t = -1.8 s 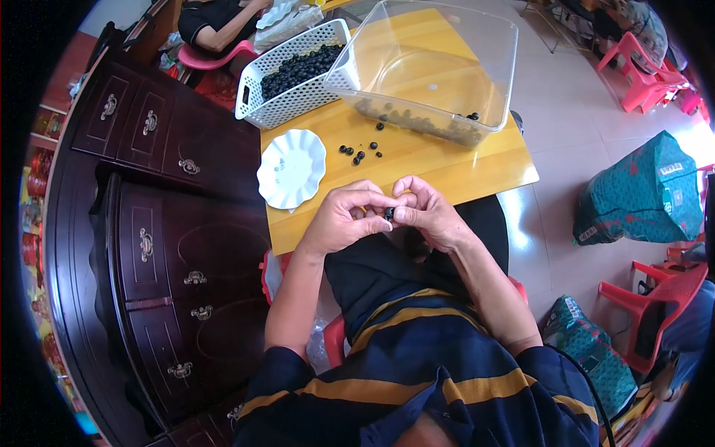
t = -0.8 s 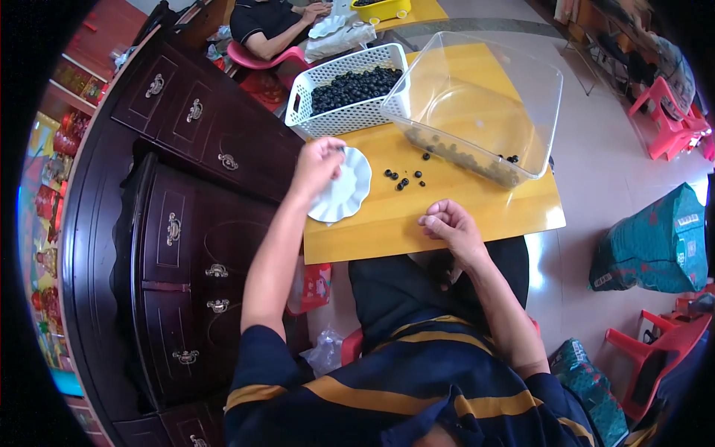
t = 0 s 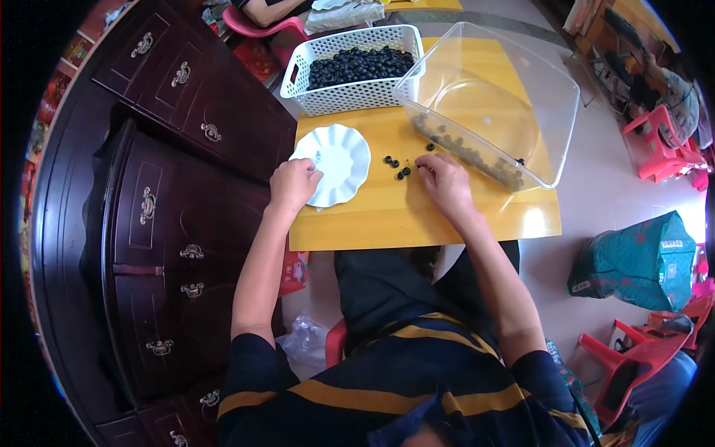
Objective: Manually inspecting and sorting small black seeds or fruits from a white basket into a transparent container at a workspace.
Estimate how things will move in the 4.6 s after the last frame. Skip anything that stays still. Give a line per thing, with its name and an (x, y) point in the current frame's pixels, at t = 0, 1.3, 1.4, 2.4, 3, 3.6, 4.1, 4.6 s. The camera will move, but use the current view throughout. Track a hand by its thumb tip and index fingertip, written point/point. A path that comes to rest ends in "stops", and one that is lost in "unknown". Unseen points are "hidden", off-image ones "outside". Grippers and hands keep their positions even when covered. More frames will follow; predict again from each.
round black bead: (419, 165) (432, 197) (432, 199) (457, 232) (468, 222) (459, 221) (456, 229) (455, 245)
small black cap: (424, 177) (424, 177) (424, 177) (424, 177) (422, 179) (445, 218) hidden hidden
left hand: (316, 175)/(312, 171) (395, 206)/(396, 200) (399, 207)/(400, 202) (447, 231)/(456, 219) (423, 185)/(418, 178) (438, 220)/(436, 217) (437, 227)/(436, 223) (437, 250)/(446, 229)
right hand: (424, 168)/(422, 162) (445, 195)/(437, 186) (445, 198)/(437, 190) (457, 224)/(448, 217) (468, 221)/(461, 212) (456, 217)/(451, 209) (451, 223)/(447, 217) (452, 237)/(452, 226)

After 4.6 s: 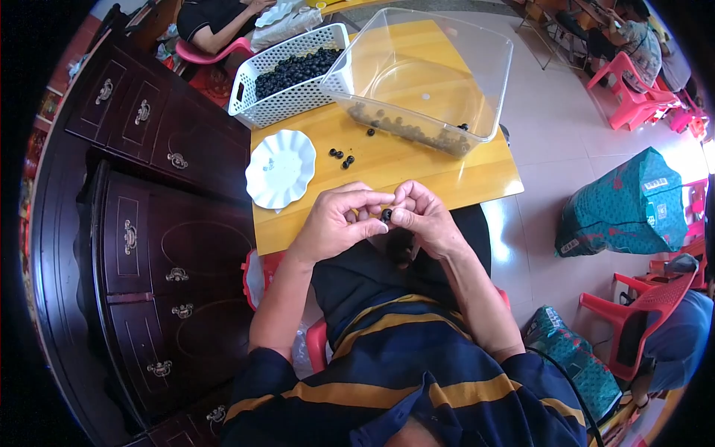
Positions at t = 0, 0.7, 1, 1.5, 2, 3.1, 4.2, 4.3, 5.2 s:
clear plastic container: (419, 83) (419, 83) (419, 83) (420, 73) (435, 77) (429, 80) (418, 78) stops
round black bead: (387, 213) (376, 225) (351, 195) hidden hidden hidden hidden hidden hidden
left hand: (383, 226)/(387, 204) (375, 231)/(375, 223) (348, 202)/(351, 190) (272, 69)/(270, 61) (386, 104)/(384, 105) (446, 139)/(437, 147) (438, 110)/(442, 107) (449, 115)/(453, 112) (443, 162)/(439, 160)
right hand: (394, 210)/(395, 200) (379, 221)/(387, 212) (379, 213)/(381, 206) (448, 137)/(453, 114) (456, 164)/(446, 143) (444, 178)/(431, 156) (440, 186)/(427, 165) stops

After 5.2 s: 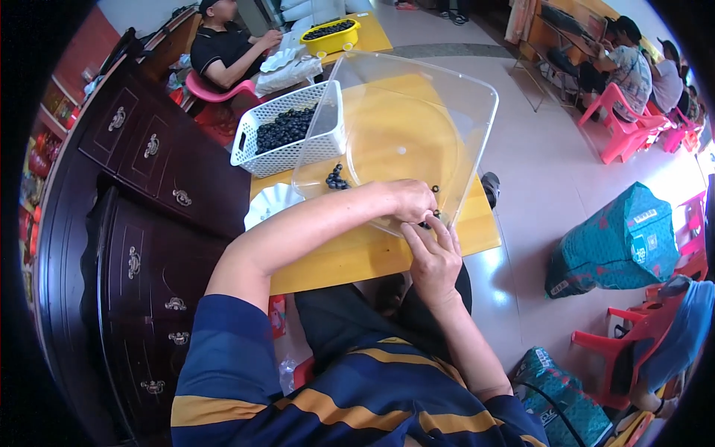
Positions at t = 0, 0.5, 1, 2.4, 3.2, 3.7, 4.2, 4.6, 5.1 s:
handful of black beads: hidden hidden hidden (411, 191) (411, 188) (376, 207) (343, 224) (351, 228) (340, 236)
left hand: (425, 219)/(423, 216) (427, 227)/(422, 222) (438, 222)/(433, 223) (429, 205)/(425, 210) (425, 189)/(417, 193) (335, 163)/(338, 171) (360, 229)/(354, 229) (359, 232)/(352, 225) (348, 251)/(334, 227)
right hand: (419, 242)/(407, 225) (425, 233)/(413, 221) (431, 230)/(421, 217) (438, 214)/(425, 201) (440, 212)/(427, 203) (433, 212)/(431, 189) (391, 246)/(382, 238) (386, 245)/(380, 236) (381, 240)/(376, 228)

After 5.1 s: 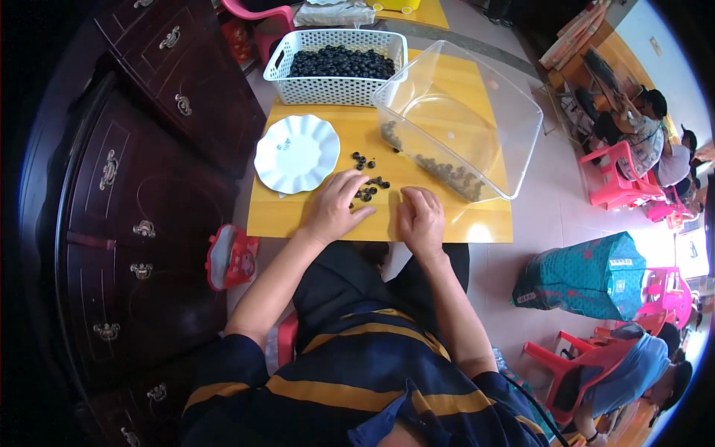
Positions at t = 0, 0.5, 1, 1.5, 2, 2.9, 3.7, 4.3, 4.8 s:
round black bead: hidden hidden hidden hidden (371, 194) (400, 226) (403, 252) stops
left hand: (371, 207)/(367, 178) (341, 215)/(335, 202) (280, 157)/(278, 149) (289, 149)/(285, 148) (313, 193)/(311, 191) (369, 232)/(370, 227) (398, 253)/(400, 249) (396, 259)/(405, 249) (342, 208)/(344, 196)
right hand: (407, 205)/(407, 192) (406, 207)/(406, 195) (401, 211)/(399, 202) (396, 211)/(393, 203) (371, 204)/(376, 196) (407, 229)/(399, 219) (403, 257)/(393, 247) (410, 253)/(397, 243) (413, 251)/(404, 244)

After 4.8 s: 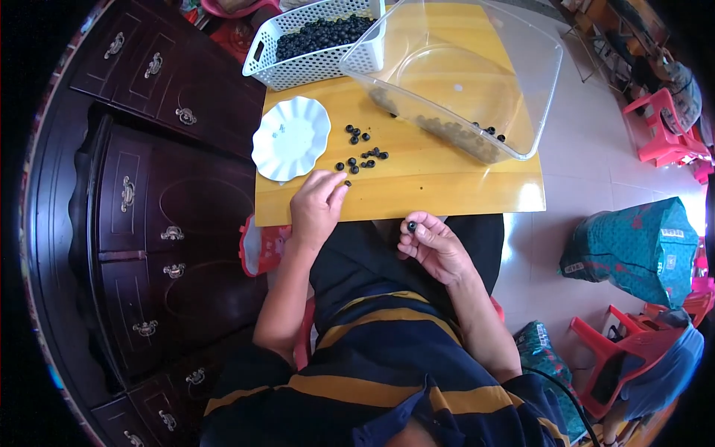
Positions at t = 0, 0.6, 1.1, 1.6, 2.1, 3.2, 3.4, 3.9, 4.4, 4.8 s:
round black bead: (411, 226) (412, 223) (409, 223) (406, 226) (405, 231) (408, 229) (407, 227) (406, 229) (406, 243) (408, 243)
small black cap: (347, 183) (356, 204) (404, 219) (403, 224) hidden hidden hidden hidden hidden hidden
left hand: (342, 187)/(342, 174) (354, 205)/(354, 205) (403, 220)/(398, 214) (403, 225)/(399, 220) (401, 234)/(396, 227) (405, 234)/(405, 225) (403, 232)/(406, 224) (402, 235)/(403, 222) (407, 256)/(409, 239) (406, 252)/(407, 241)
right hand: (421, 228)/(411, 220) (422, 224)/(411, 217) (419, 225)/(409, 217) (413, 228)/(407, 219) (412, 232)/(405, 223) (412, 231)/(406, 221) (412, 229)/(406, 218) (413, 229)/(407, 219) (410, 245)/(413, 225) (414, 245)/(415, 230)

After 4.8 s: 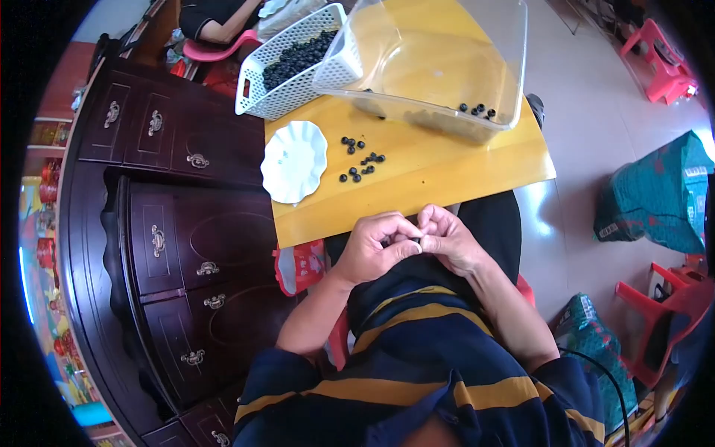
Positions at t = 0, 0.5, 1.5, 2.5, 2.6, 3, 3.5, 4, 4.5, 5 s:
round black bead: (418, 239) (294, 123) hidden hidden hidden hidden hidden hidden hidden hidden
left hand: (417, 249)/(416, 238) (296, 127)/(298, 119) (286, 165)/(285, 163) (362, 216)/(359, 212) (370, 217)/(367, 212) (380, 224)/(374, 219) (373, 223)/(364, 222) (370, 222)/(362, 220) (317, 211)/(323, 212) (315, 229)/(319, 227)
right hand: (422, 241)/(423, 226) (413, 233)/(414, 228) (408, 214)/(408, 211) (380, 203)/(371, 209) (388, 200)/(378, 205) (395, 203)/(384, 213) (389, 197)/(385, 206) (381, 205)/(380, 207) (348, 202)/(349, 197) (314, 172)/(310, 170)

